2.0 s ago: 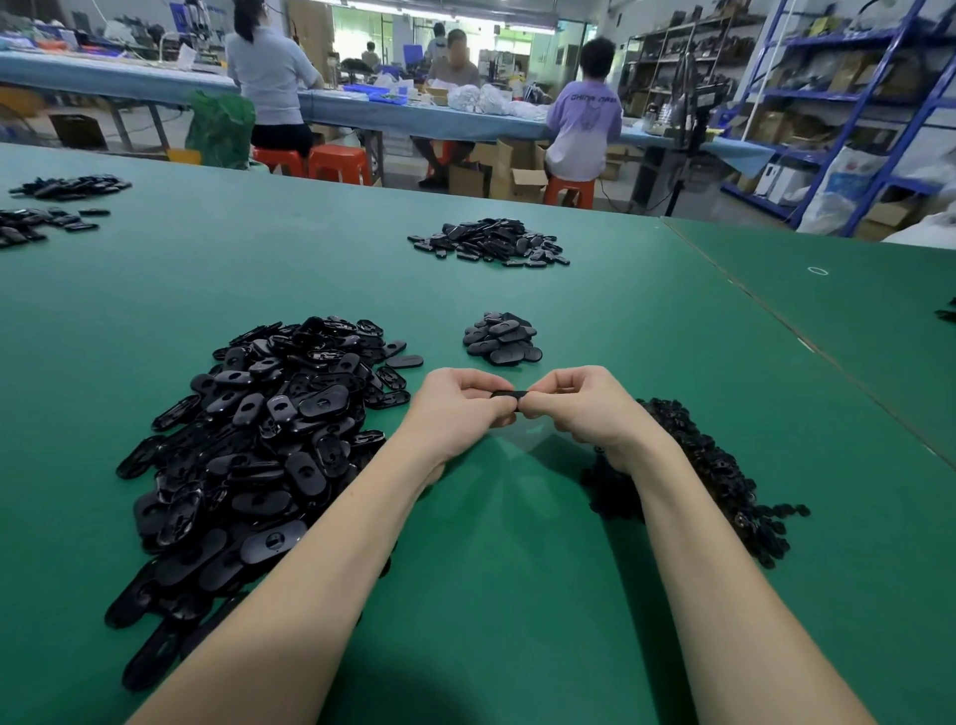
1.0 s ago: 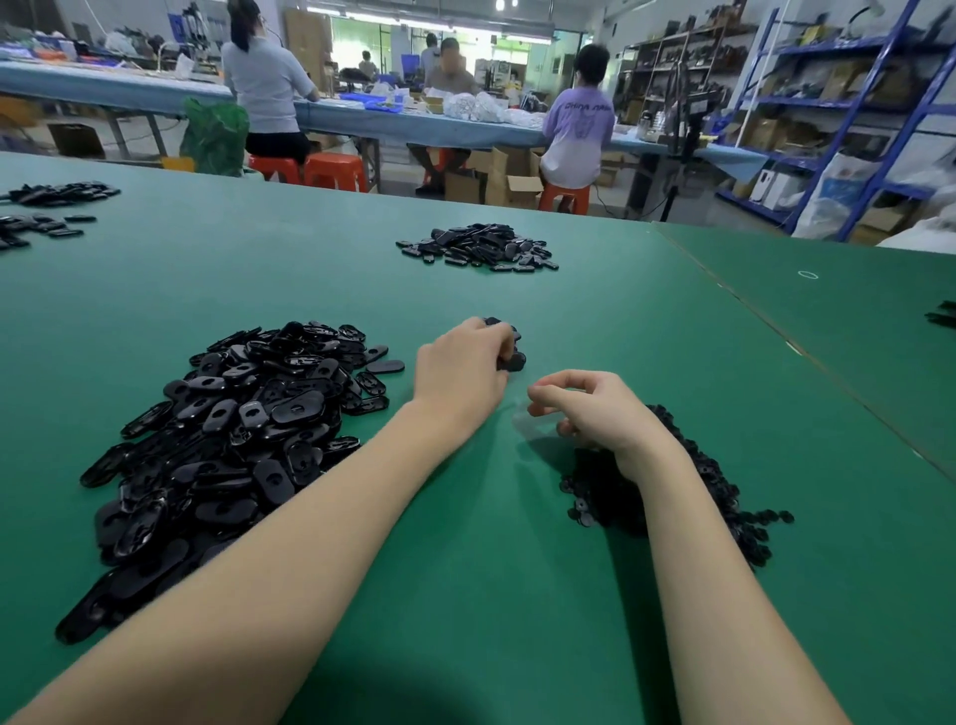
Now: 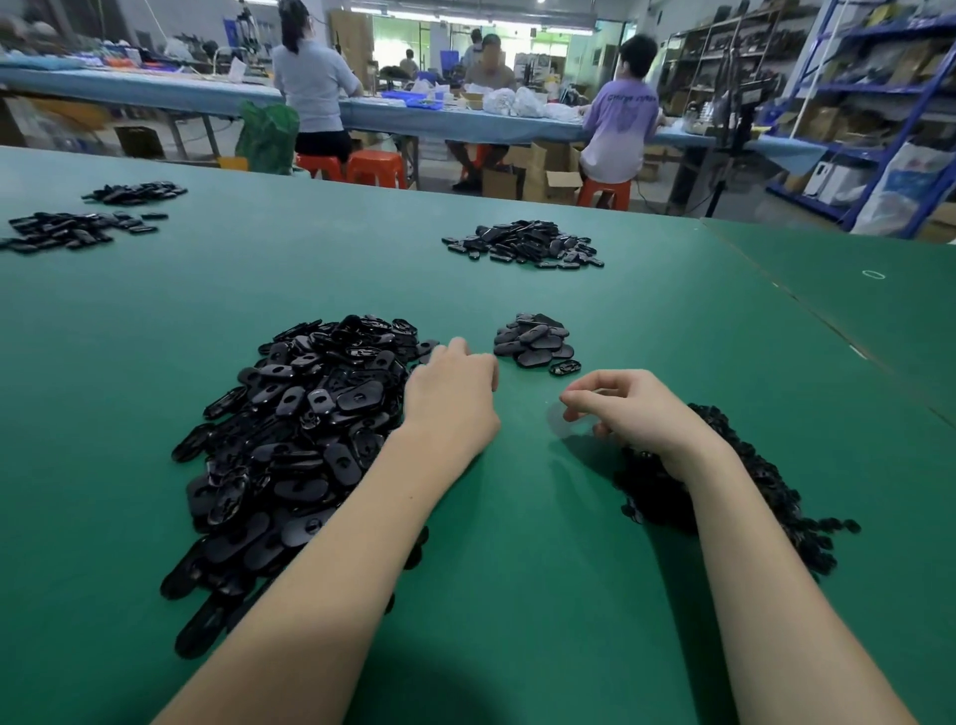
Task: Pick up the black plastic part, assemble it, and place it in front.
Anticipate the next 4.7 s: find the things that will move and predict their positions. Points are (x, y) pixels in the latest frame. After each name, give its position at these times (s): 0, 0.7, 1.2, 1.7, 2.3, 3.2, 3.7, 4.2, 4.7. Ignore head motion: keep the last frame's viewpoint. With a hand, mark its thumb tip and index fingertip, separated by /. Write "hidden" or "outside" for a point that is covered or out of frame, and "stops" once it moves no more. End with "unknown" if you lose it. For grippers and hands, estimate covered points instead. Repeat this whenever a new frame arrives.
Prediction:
small black round button: hidden hidden hidden hidden (593, 414) (559, 378) (554, 374) hidden hidden
left hand: (480, 390)/(490, 372) (453, 381)/(470, 372) (546, 383)/(545, 368) (551, 396)/(558, 378) (544, 404)/(546, 379) (555, 396)/(547, 370) (558, 392)/(547, 369) (551, 389)/(542, 370) (545, 400)/(537, 381)
right hand: (565, 392)/(563, 399) (548, 395)/(547, 403) (610, 418)/(617, 430) (611, 453)/(615, 443) (600, 409)/(590, 406) (564, 377)/(566, 377) (562, 371)/(563, 371) (552, 377)/(562, 377) (551, 386)/(557, 386)

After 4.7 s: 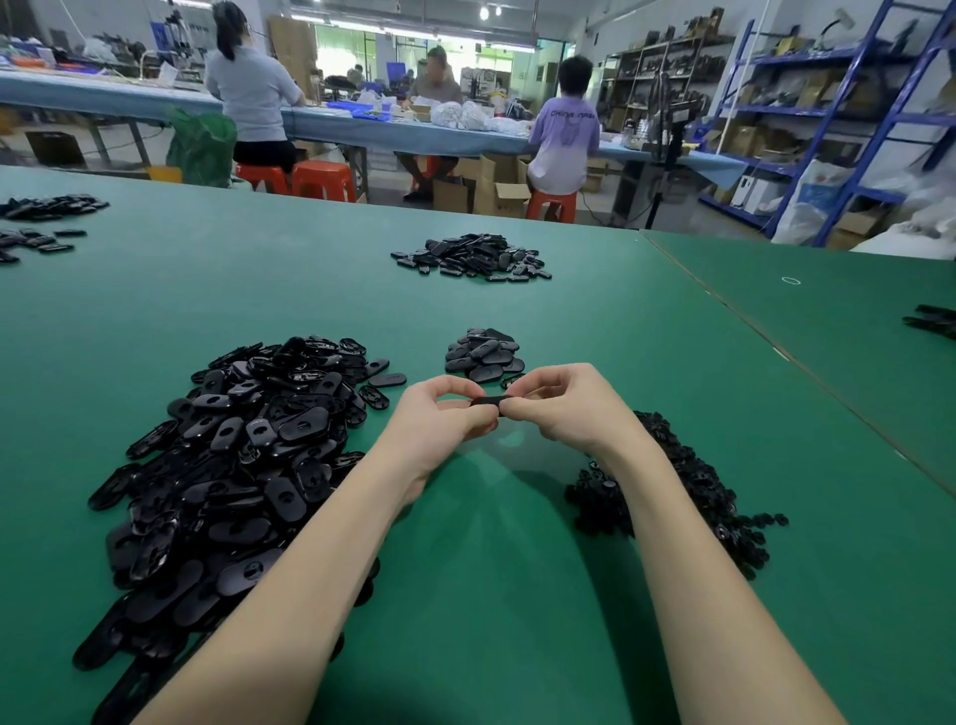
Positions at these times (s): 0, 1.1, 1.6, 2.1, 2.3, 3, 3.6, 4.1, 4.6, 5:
black oval plastic shell: (490, 401) (501, 383) (509, 368) stops
black oval plastic shell: hidden hidden hidden hidden hidden hidden (494, 385) (518, 412) (513, 417) (506, 405)
left hand: (494, 417)/(486, 399) (506, 388)/(496, 377) (519, 366)/(506, 356) (440, 397)/(427, 386) (400, 397)/(389, 377) (414, 390)/(412, 397) (483, 376)/(494, 376) (502, 409)/(512, 398) (493, 417)/(505, 407) (491, 421)/(502, 396)
right hand: (500, 403)/(506, 403) (539, 378)/(542, 394) (547, 387)/(546, 402) (514, 405)/(516, 412) (491, 409)/(492, 412) (488, 413)/(487, 416) (511, 384)/(508, 389) (586, 423)/(583, 427) (594, 444)/(589, 443) (531, 397)/(531, 397)

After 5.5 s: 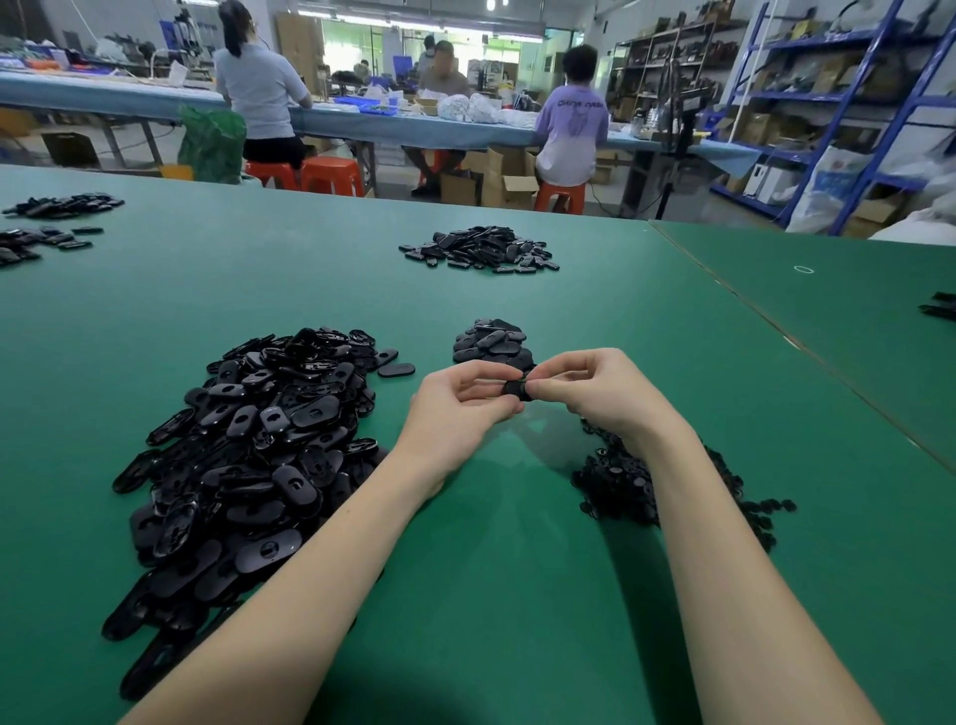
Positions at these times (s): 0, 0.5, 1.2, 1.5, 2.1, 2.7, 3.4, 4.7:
black oval plastic shell: (515, 389) (514, 388) (497, 392) (498, 396) (517, 410) (503, 366) stops
left hand: (519, 408)/(521, 379) (521, 405)/(521, 377) (504, 406)/(497, 388) (504, 411)/(503, 398) (506, 421)/(524, 405) (484, 370)/(491, 366) (524, 392)/(521, 394) (399, 403)/(363, 367)
right hand: (525, 383)/(529, 386) (519, 388)/(531, 388) (508, 400)/(520, 400) (508, 401)/(524, 404) (526, 407)/(529, 405) (526, 409)/(531, 415) (522, 411)/(528, 417) (455, 430)/(457, 437)

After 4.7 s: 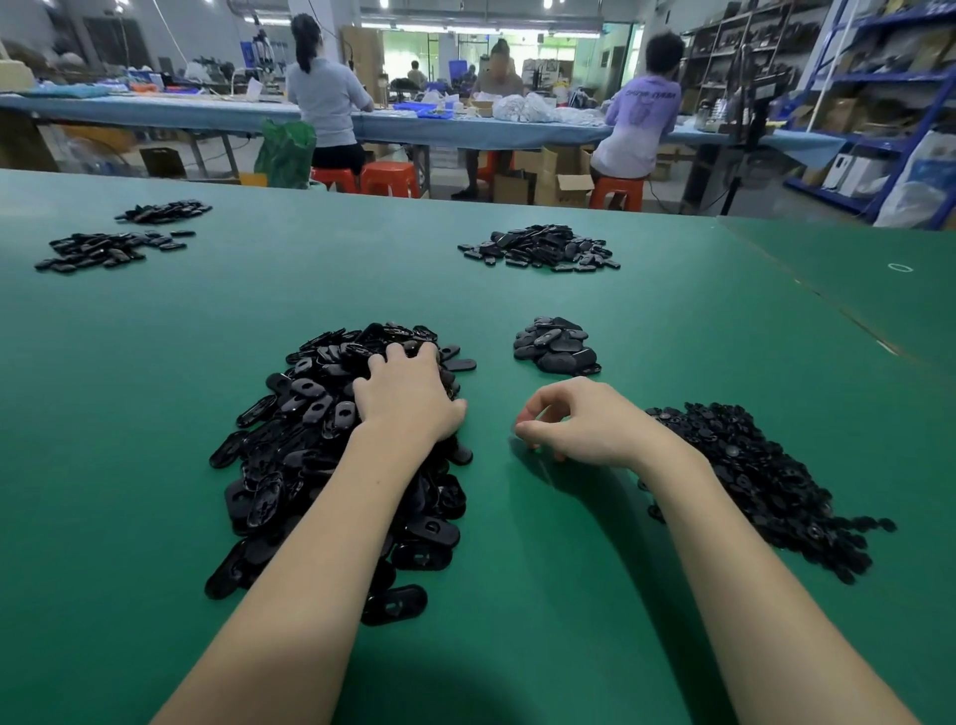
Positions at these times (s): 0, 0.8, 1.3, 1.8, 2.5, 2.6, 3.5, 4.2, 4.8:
black oval plastic shell: hidden hidden (428, 346) (543, 356) (573, 381) (572, 385) (561, 389) stops
left hand: (461, 397)/(428, 361) (410, 369)/(436, 360) (409, 353)/(437, 328) (540, 358)/(530, 339) (567, 390)/(568, 376) (562, 396)/(568, 380) (553, 405)/(566, 374) (555, 407)/(571, 379) (554, 409)/(569, 382)
right hand: (518, 425)/(520, 432) (518, 426)/(521, 432) (518, 427)/(521, 433) (559, 354)/(557, 359) (618, 373)/(612, 373) (644, 380)/(632, 382) (661, 410)/(652, 409) (661, 407)/(659, 411) (683, 409)/(664, 405)

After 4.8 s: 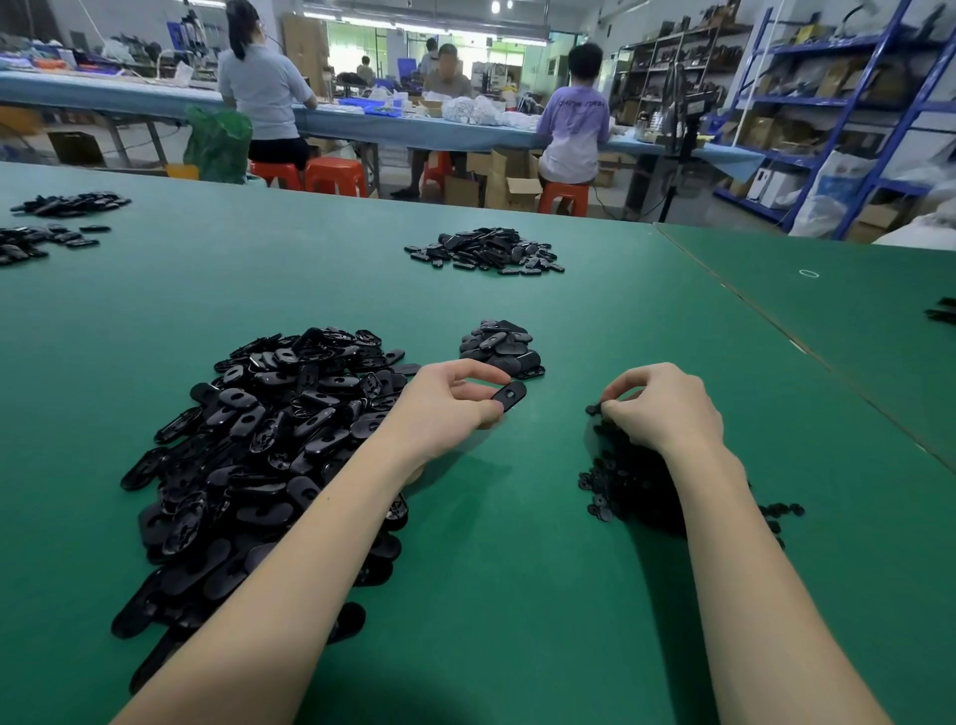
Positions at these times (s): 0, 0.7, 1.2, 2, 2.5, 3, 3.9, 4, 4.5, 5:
black oval plastic shell: (508, 396) (513, 396) (516, 395) (521, 389) (517, 388) (510, 379) (510, 406) (511, 404) (506, 361) (515, 333)
small black round button: hidden hidden (582, 387) (529, 383) hidden hidden hidden hidden hidden hidden
left hand: (497, 413)/(511, 386) (502, 414)/(516, 386) (505, 413)/(517, 385) (515, 402)/(523, 376) (515, 396)/(517, 375) (513, 402)/(522, 382) (514, 407)/(517, 399) (515, 406)/(520, 397) (520, 377)/(520, 352) (514, 327)/(503, 321)
right hand: (620, 409)/(603, 405) (620, 412)/(606, 410) (582, 389)/(583, 385) (531, 388)/(532, 384) (522, 386)/(524, 381) (516, 386)/(526, 385) (525, 418)/(539, 418) (525, 416)/(536, 415) (545, 382)/(546, 383) (548, 379)/(548, 386)

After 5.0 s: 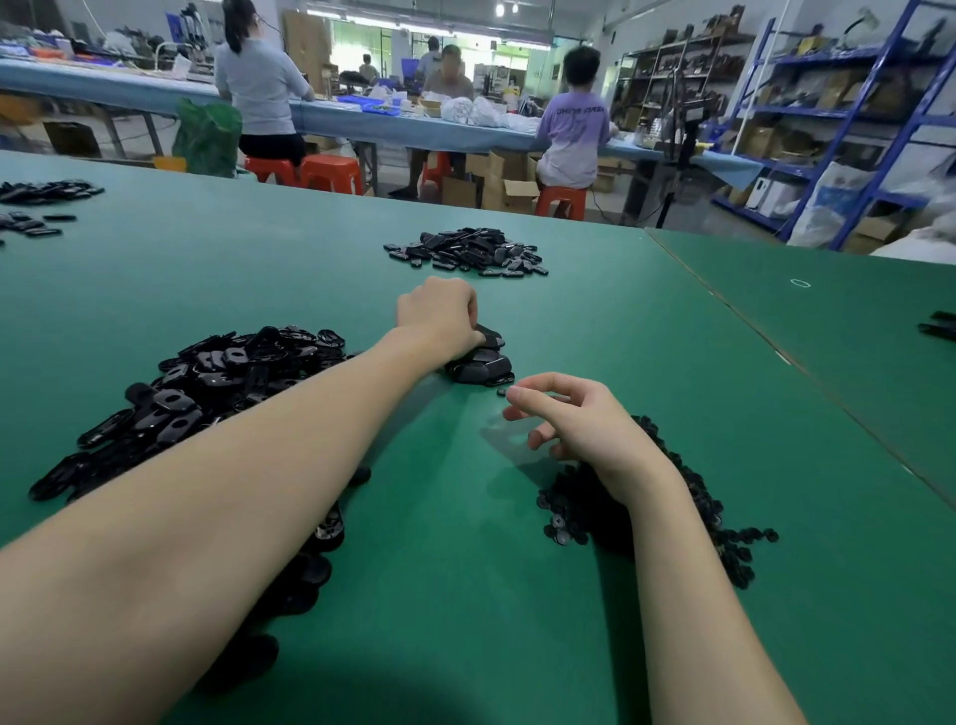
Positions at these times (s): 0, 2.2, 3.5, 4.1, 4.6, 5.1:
black oval plastic shell: hidden (467, 436) (478, 409) (477, 410) (487, 407) (488, 397)
left hand: (483, 331)/(471, 324) (492, 430)/(487, 433) (461, 417)/(476, 402) (458, 418)/(473, 403) (471, 414)/(479, 393) (468, 400)/(478, 388)
right hand: (509, 387)/(510, 395) (480, 362)/(478, 362) (511, 387)/(512, 384) (505, 387)/(504, 390) (520, 396)/(516, 390) (506, 392)/(507, 392)

